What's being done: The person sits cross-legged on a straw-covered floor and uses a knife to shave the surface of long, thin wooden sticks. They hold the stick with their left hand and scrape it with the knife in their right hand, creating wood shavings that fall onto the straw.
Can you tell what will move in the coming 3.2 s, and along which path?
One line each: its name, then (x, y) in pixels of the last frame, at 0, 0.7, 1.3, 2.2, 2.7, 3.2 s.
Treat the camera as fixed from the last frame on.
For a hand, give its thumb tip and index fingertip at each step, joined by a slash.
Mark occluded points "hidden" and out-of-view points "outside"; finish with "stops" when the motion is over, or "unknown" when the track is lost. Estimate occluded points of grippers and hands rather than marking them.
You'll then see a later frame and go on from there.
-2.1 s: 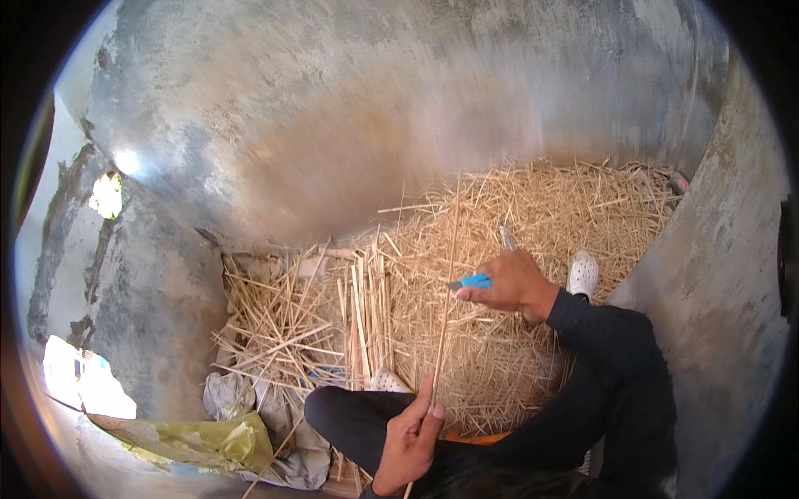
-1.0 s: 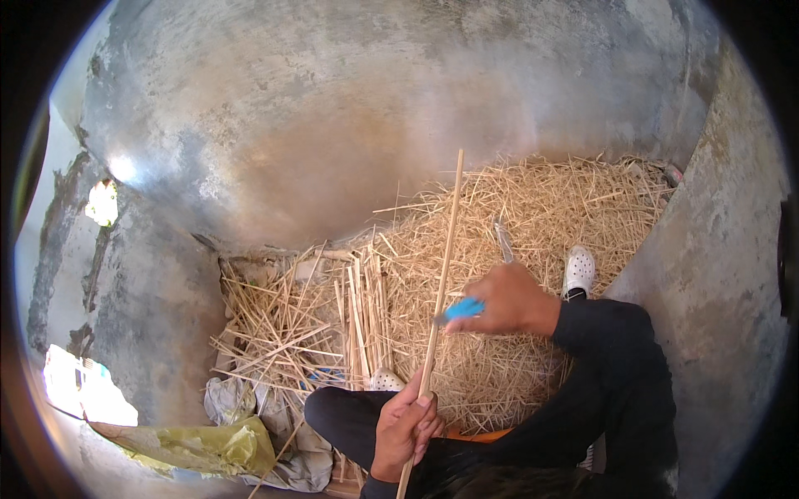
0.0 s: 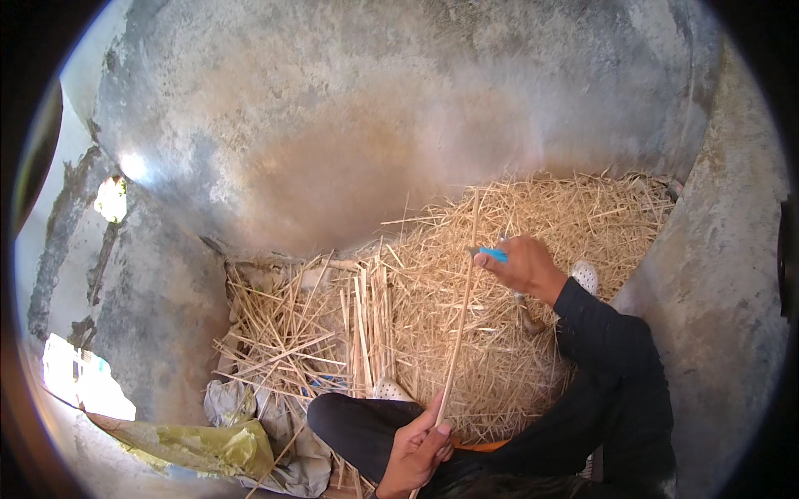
long thin wooden stick: (457, 349) (457, 349) (444, 343) (457, 345) (466, 353) (446, 338)
blue utility knife: (492, 254) (484, 291) (469, 327) (485, 301) (503, 235) (480, 298)
left hand: (450, 426)/(445, 392) (447, 434)/(441, 402) (429, 413)/(439, 382) (451, 420)/(446, 388) (455, 430)/(450, 399) (429, 395)/(437, 368)
right hand: (474, 271)/(506, 276) (469, 300)/(496, 295) (462, 334)/(488, 311) (468, 315)/(497, 307) (484, 243)/(518, 251) (465, 309)/(497, 302)

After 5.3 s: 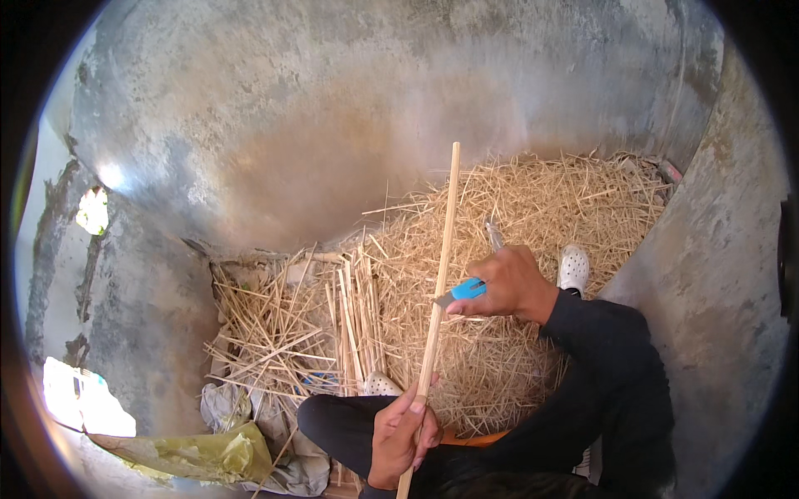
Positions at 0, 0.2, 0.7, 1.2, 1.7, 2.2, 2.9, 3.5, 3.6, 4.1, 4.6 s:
long thin wooden stick: (433, 327) (432, 330) (483, 339) (434, 335) (437, 346) (505, 347) (443, 351) (435, 346) (432, 350) (453, 356) (431, 349)
blue utility knife: (467, 291) (464, 287) (554, 161) (469, 267) (467, 285) (555, 166) (488, 260) (456, 323) (456, 304) (480, 244) (456, 313)
left hand: (416, 398)/(431, 374) (419, 395)/(433, 372) (432, 428)/(445, 405) (417, 407)/(424, 378) (421, 415)/(429, 385) (446, 442)/(454, 415) (434, 378)/(448, 357) (436, 377)/(440, 348) (435, 382)/(436, 354) (445, 401)/(444, 372) (433, 395)/(432, 368)
right hand: (449, 321)/(493, 296) (449, 311)/(489, 283) (519, 162)/(544, 193) (447, 298)/(482, 287) (453, 310)/(487, 289) (533, 160)/(557, 188) (458, 264)/(471, 278) (445, 321)/(485, 307) (442, 320)/(480, 304) (452, 275)/(490, 276) (441, 325)/(482, 312)

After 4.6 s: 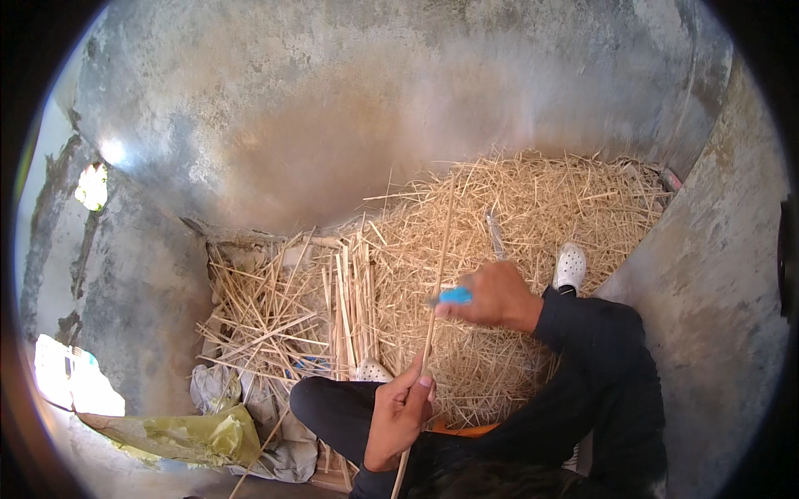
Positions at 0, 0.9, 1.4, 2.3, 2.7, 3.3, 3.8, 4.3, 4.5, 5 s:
long thin wooden stick: (429, 332) (426, 319) (434, 311) (452, 322) (437, 322) (457, 321) (433, 308) (436, 314) (433, 307) (428, 322)
blue utility knife: (454, 297) (453, 307) (469, 265) (492, 213) (559, 182) (493, 209) (471, 273) (459, 288) (449, 314) (460, 275)
left hand: (430, 378)/(429, 352) (422, 346)/(434, 324) (430, 345)/(438, 320) (445, 355)/(452, 333) (429, 367)/(439, 346) (449, 381)/(457, 359) (428, 342)/(437, 321) (435, 365)/(432, 337) (433, 368)/(426, 337) (427, 377)/(422, 346)
right hand: (440, 309)/(480, 299) (444, 311)/(482, 297) (451, 281)/(486, 275) (475, 220)/(512, 219) (539, 172)/(567, 205) (484, 209)/(516, 208) (464, 274)/(498, 270) (445, 319)/(483, 296) (440, 323)/(482, 303) (444, 299)/(484, 286)

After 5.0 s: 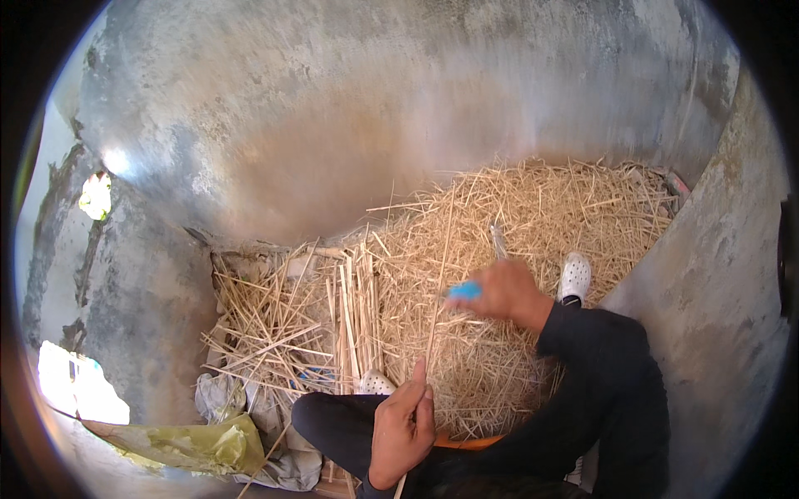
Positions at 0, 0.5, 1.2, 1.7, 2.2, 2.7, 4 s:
long thin wooden stick: (431, 339) (463, 363) (436, 335) (433, 332) (499, 344) (440, 338) (430, 329)
blue utility knife: (464, 291) (553, 189) (451, 340) (446, 340) (550, 180) (472, 281) (463, 325)
left hand: (429, 394)/(425, 363) (447, 417)/(444, 388) (434, 387)/(427, 358) (434, 392)/(428, 363) (458, 424)/(461, 395) (434, 386)/(431, 357) (419, 363)/(432, 345)
right hand: (448, 315)/(490, 301) (525, 183)/(554, 215) (439, 359)/(483, 329) (442, 339)/(481, 319) (525, 173)/(554, 204) (452, 304)/(494, 293) (454, 336)/(487, 315)

